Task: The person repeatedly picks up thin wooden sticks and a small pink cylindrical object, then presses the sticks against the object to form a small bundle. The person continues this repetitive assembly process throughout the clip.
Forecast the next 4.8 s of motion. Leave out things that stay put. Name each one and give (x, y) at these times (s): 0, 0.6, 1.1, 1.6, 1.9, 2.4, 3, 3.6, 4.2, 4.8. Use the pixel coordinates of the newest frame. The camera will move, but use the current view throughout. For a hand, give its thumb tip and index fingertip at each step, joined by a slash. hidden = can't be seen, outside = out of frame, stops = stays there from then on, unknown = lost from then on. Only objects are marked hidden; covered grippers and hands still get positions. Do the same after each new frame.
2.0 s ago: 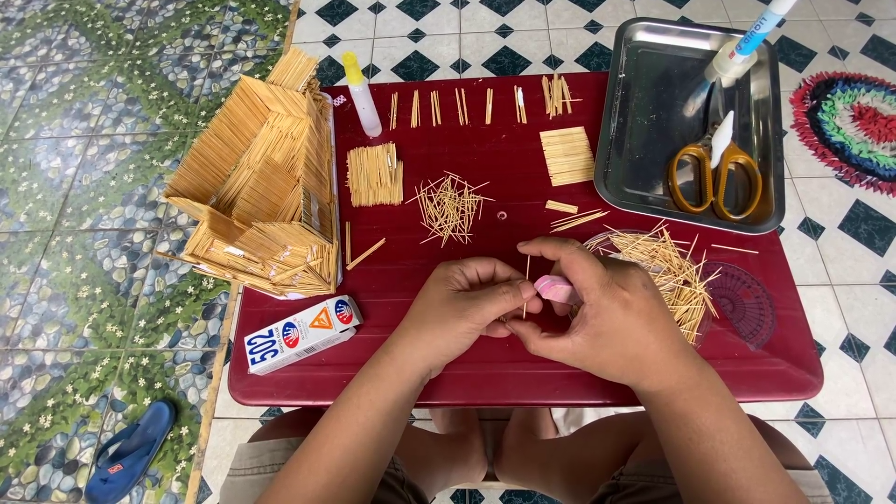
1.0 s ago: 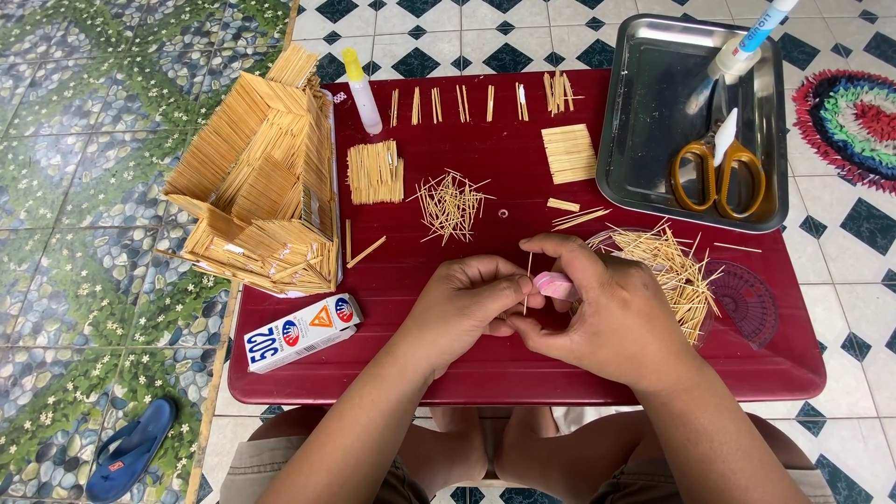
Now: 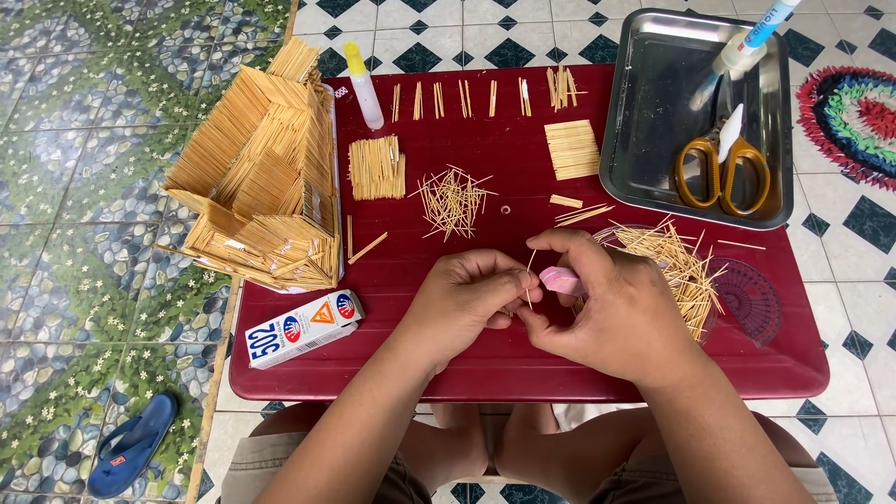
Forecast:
right hand: (538, 316)/(534, 246) (537, 315)/(535, 248) (539, 316)/(537, 251) (519, 332)/(535, 232) (520, 327)/(531, 236) (517, 327)/(529, 244) (520, 321)/(532, 243) (524, 319)/(534, 247) (525, 313)/(537, 250) (529, 301)/(538, 257)

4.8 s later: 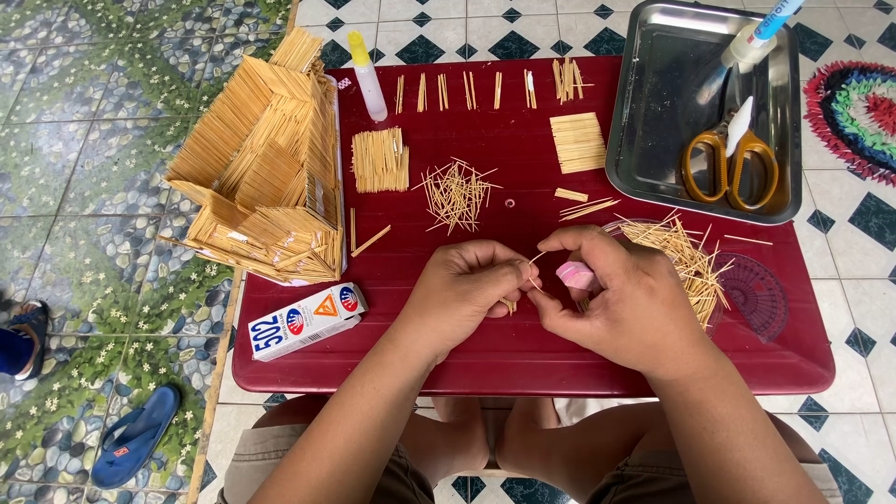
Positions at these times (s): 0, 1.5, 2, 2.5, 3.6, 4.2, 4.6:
small pink cylindrical tool: (575, 274) (669, 195) (720, 186) (640, 227) (660, 233) (634, 231) (664, 209)
right hand: (533, 294)/(543, 250) (637, 194)/(635, 179) (684, 183)/(679, 170) (614, 226)/(607, 211) (639, 241)/(640, 240) (608, 238)/(615, 251) (613, 226)/(604, 228)

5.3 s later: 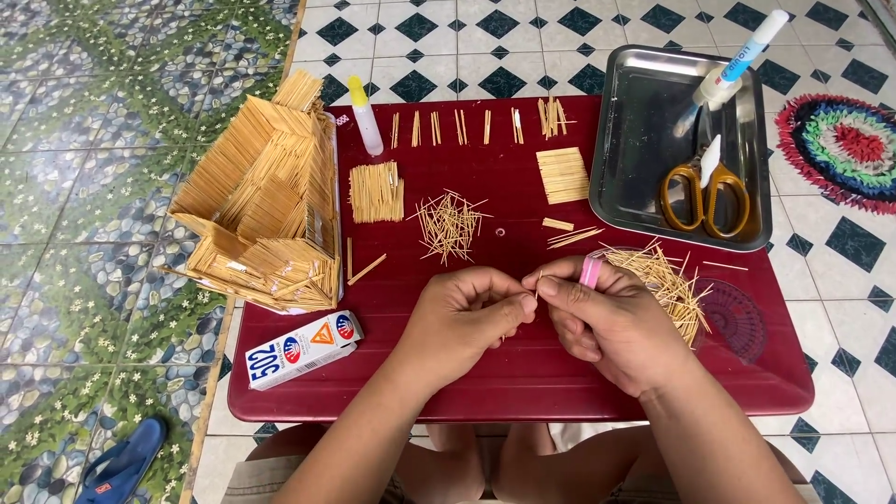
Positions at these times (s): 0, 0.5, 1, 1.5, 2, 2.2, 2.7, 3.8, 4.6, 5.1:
small pink cylindrical tool: (591, 272) (638, 248) (682, 234) (623, 275) (617, 275) (631, 259) (600, 260) (591, 270) (656, 242) (679, 237)
thin wooden toothpick: (538, 287) (512, 279) hidden hidden hidden hidden hidden hidden hidden hidden
thin wooden toothpick: hidden hidden hidden hidden hidden hidden (549, 276) (519, 271) hidden hidden
left hand: (530, 303)/(533, 301) (515, 291)/(517, 292) (434, 235)/(431, 238) (456, 250)/(464, 248) (470, 251)/(479, 255) (480, 253)/(490, 253) (550, 302)/(550, 290) (523, 277)/(522, 275) (448, 246)/(446, 244) (439, 232)/(453, 227)
right hand: (544, 281)/(535, 276) (588, 250)/(571, 238) (634, 234)/(622, 229) (603, 283)/(609, 275) (609, 279)/(613, 278) (597, 278)/(593, 275) (558, 273)/(550, 263) (540, 283)/(538, 278) (601, 244)/(588, 241) (628, 248)/(620, 244)

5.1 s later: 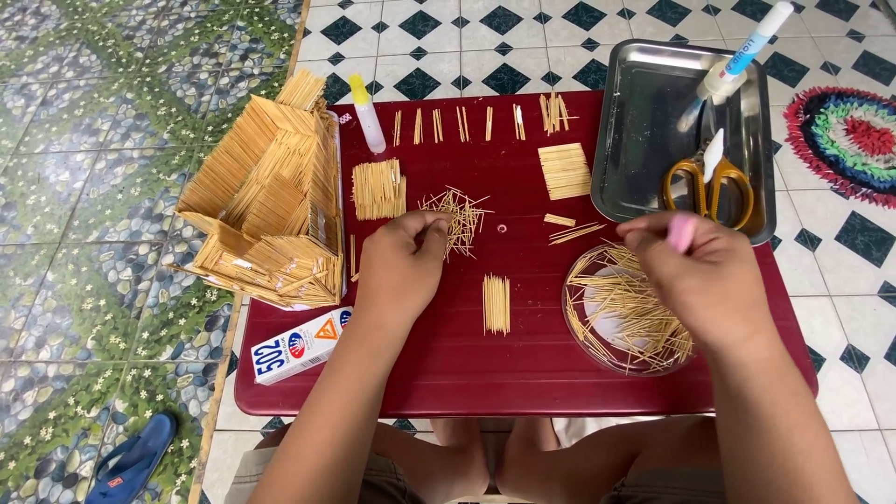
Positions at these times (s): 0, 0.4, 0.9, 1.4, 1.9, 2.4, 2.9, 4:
small pink cylindrical tool: (680, 232) (624, 279) (608, 282) (621, 264) (643, 242) (649, 242) (667, 238) (610, 288)
thin wooden toothpick: hidden hidden hidden hidden (583, 260) (596, 263) (614, 259) (535, 262)
left hand: (440, 229)/(454, 224) (463, 247)/(481, 239) (464, 248)/(483, 239) (469, 249)/(488, 243) (516, 276)/(524, 268) (542, 293)/(544, 282) (537, 291)/(545, 285) (528, 294)/(528, 299)
right hand: (628, 244)/(620, 240) (606, 279)/(609, 268) (596, 280)/(595, 276) (605, 269)/(598, 270) (589, 247)/(584, 247) (596, 253)/(595, 251) (616, 254)/(616, 255) (570, 267)/(568, 229)

